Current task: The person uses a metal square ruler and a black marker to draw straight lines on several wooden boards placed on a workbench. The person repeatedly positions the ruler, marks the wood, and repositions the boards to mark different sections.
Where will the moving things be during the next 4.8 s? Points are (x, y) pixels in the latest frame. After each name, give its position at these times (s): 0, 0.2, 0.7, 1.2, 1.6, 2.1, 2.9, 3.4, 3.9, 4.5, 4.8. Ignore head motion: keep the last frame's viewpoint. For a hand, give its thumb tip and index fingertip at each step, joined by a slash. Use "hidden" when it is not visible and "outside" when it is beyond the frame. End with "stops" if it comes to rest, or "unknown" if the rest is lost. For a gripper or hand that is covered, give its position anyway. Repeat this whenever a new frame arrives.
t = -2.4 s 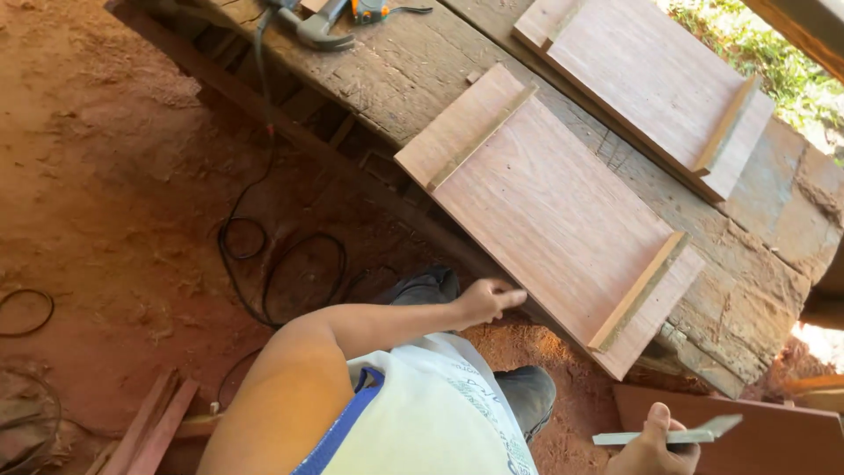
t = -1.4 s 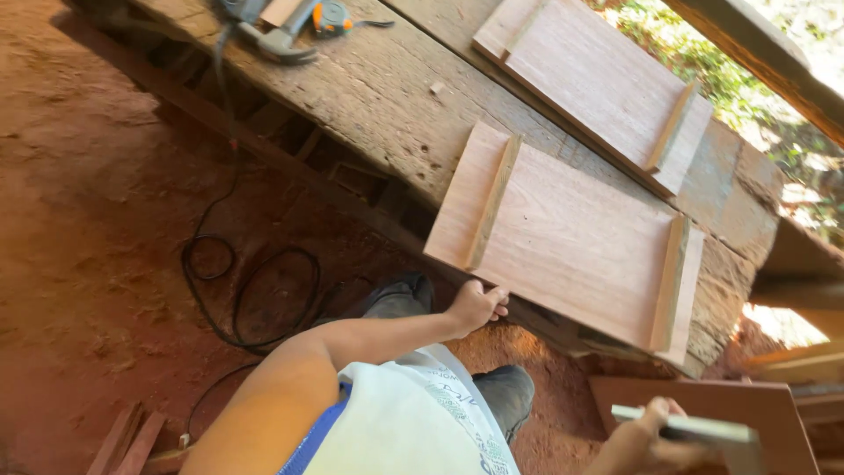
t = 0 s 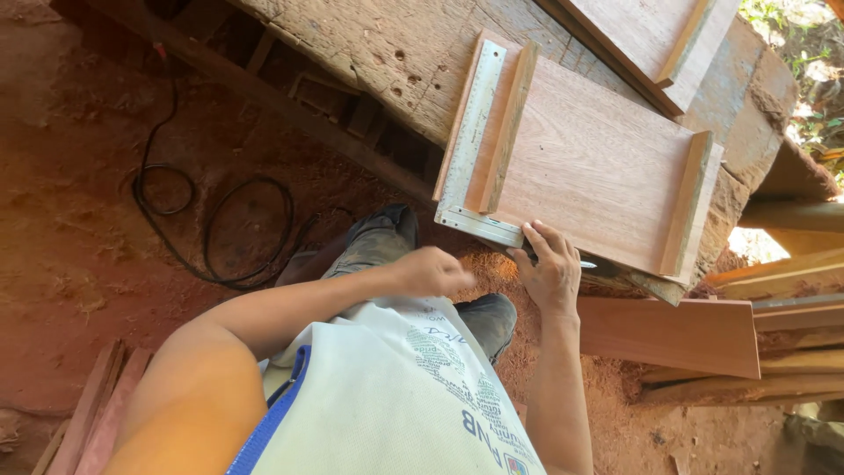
metal square ruler: (466, 152) (458, 147) (466, 144) (465, 143) (467, 145) (470, 147) (472, 163) (474, 168) (480, 136) stops
black-capped marker pen: (554, 256) (548, 252) (548, 255) (546, 256) (547, 257) (651, 223) (514, 83) (500, 80) (462, 166) (468, 168) (477, 165)
left hand: (469, 275)/(462, 283) (498, 279)/(508, 266) (500, 241)/(515, 213) (501, 243)/(515, 218) (502, 243)/(517, 219) (501, 240)/(521, 221) (503, 256)/(523, 232) (507, 255)/(527, 233) (510, 250)/(519, 236) (511, 248)/(519, 239) (503, 246)/(510, 239)
right hand: (511, 248)/(526, 223) (513, 248)/(522, 221) (514, 248)/(525, 223) (511, 251)/(524, 224) (511, 252)/(526, 226) (709, 225)/(654, 212) (493, 99)/(498, 90) (489, 96)/(494, 84) (457, 179)/(463, 166) (451, 193)/(460, 184) (461, 185)/(468, 174)

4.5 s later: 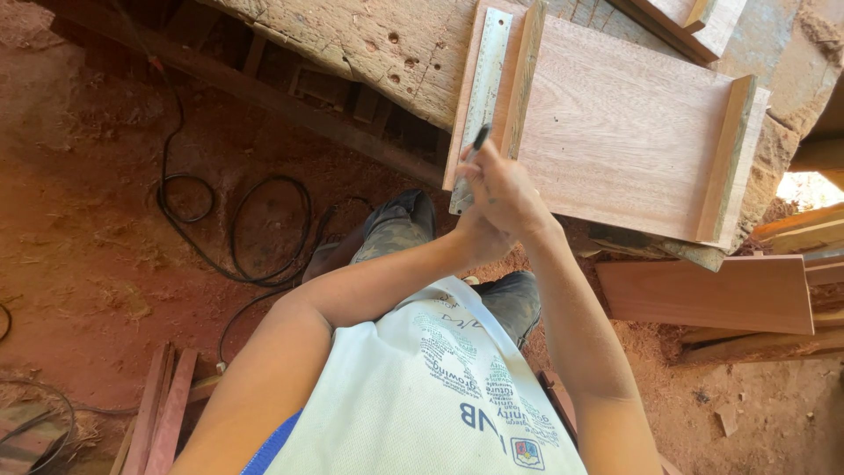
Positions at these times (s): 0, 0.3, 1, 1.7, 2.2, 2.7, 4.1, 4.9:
wooden board with two cleats: (612, 125) (612, 125) (612, 125) (612, 125) (612, 125) (612, 125) (612, 125) (595, 216)
metal square ruler: (481, 112) (486, 110) (485, 146) (482, 149) (480, 161) (549, 197) (590, 305) (662, 338)
black-capped marker pen: (477, 144) (486, 140) (499, 41) outside (618, 125) hidden (550, 334) (600, 350)
left hand: (531, 223)/(538, 212) (522, 221)/(529, 213) (526, 239)/(540, 214) (521, 246)/(538, 221) (517, 249)/(540, 220) (579, 311)/(593, 295) (385, 120)/(379, 106) (469, 217)/(473, 222)
right hand: (461, 173)/(470, 162) (471, 163)/(477, 150) (486, 64)/(496, 56) outside (596, 118)/(599, 101) (563, 280)/(556, 263) (552, 317)/(577, 312) (593, 334)/(598, 345)

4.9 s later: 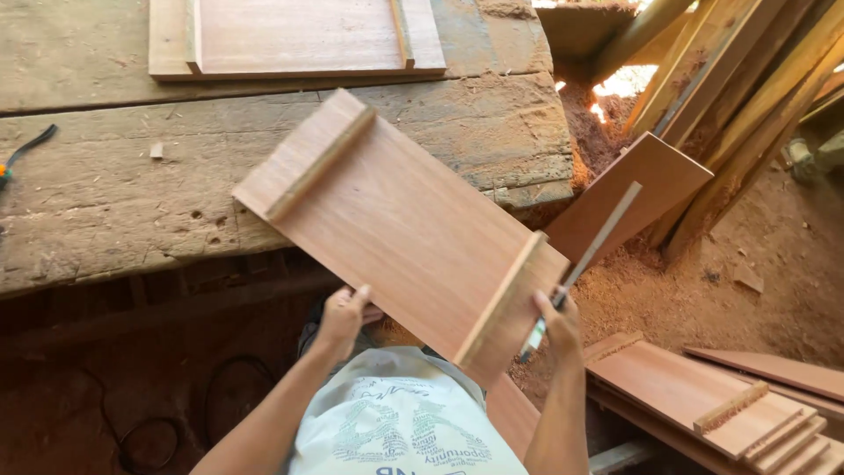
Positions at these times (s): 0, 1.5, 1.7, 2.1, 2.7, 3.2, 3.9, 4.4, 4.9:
wooden board with two cleats: (400, 231) (430, 193) (348, 203) (334, 211) (325, 215) (315, 208) (324, 198) stops
metal square ruler: (587, 256) (634, 350) (611, 318) (506, 264) (485, 246) (441, 250) (444, 220) stops
black-capped marker pen: (555, 302) (574, 377) (563, 357) (514, 306) (511, 280) (467, 288) (467, 295) stops
left hand: (366, 286)/(376, 287) (341, 275)/(359, 281) (188, 277)/(201, 285) (341, 280)/(329, 261) (372, 278)/(395, 261) (376, 309)/(382, 278) (405, 292)/(424, 255) (410, 292)/(447, 239) (411, 291)/(446, 239)
right hand: (537, 295)/(552, 299) (561, 356)/(583, 350) (547, 340)/(573, 338) (496, 301)/(510, 282) (491, 275)/(485, 276) (444, 280)/(442, 291) (448, 285)/(444, 278) stops

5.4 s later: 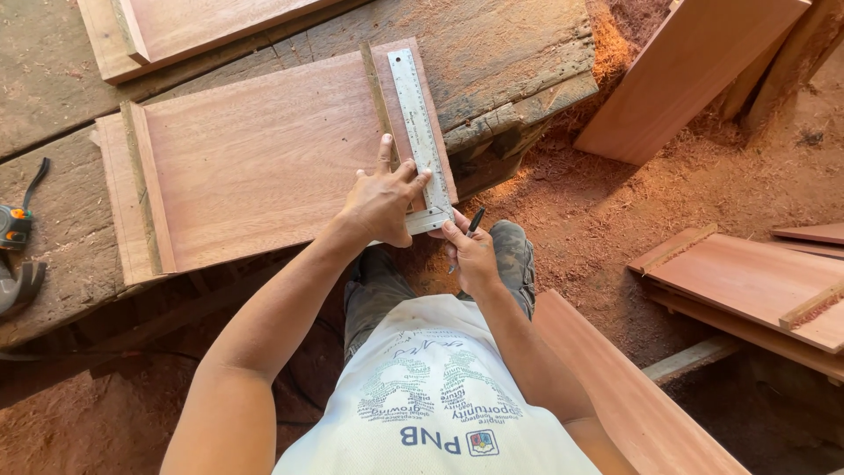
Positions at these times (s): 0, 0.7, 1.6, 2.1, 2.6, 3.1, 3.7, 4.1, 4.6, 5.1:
wooden board with two cleats: (274, 161) (274, 161) (274, 161) (274, 161) (274, 161) (274, 161) (274, 161) (274, 161) (274, 162) (325, 168)
metal square ruler: (422, 142) (421, 142) (421, 145) (420, 143) (418, 143) (423, 140) (418, 186) (97, 149) (93, 186) (93, 186)
black-capped marker pen: (470, 231) (469, 231) (498, 211) (476, 211) (483, 196) (479, 202) (532, 263) (538, 247) (538, 222) (537, 195)
left hand: (397, 238)/(426, 171) (396, 239)/(426, 171) (395, 239)/(425, 173) (397, 239)/(425, 170) (396, 238)/(424, 171) (395, 236)/(426, 170) (375, 258)/(371, 228) (74, 202)/(75, 216) (141, 221)/(118, 223) (222, 247)/(199, 238)
right hand: (447, 223)/(443, 207) (446, 224)/(443, 207) (480, 189)/(468, 190) (459, 193)/(458, 196) (461, 179)/(457, 177) (456, 199)/(462, 210) (517, 255)/(510, 255) (521, 241)/(516, 236) (493, 207)/(488, 200) (515, 194)/(505, 180)

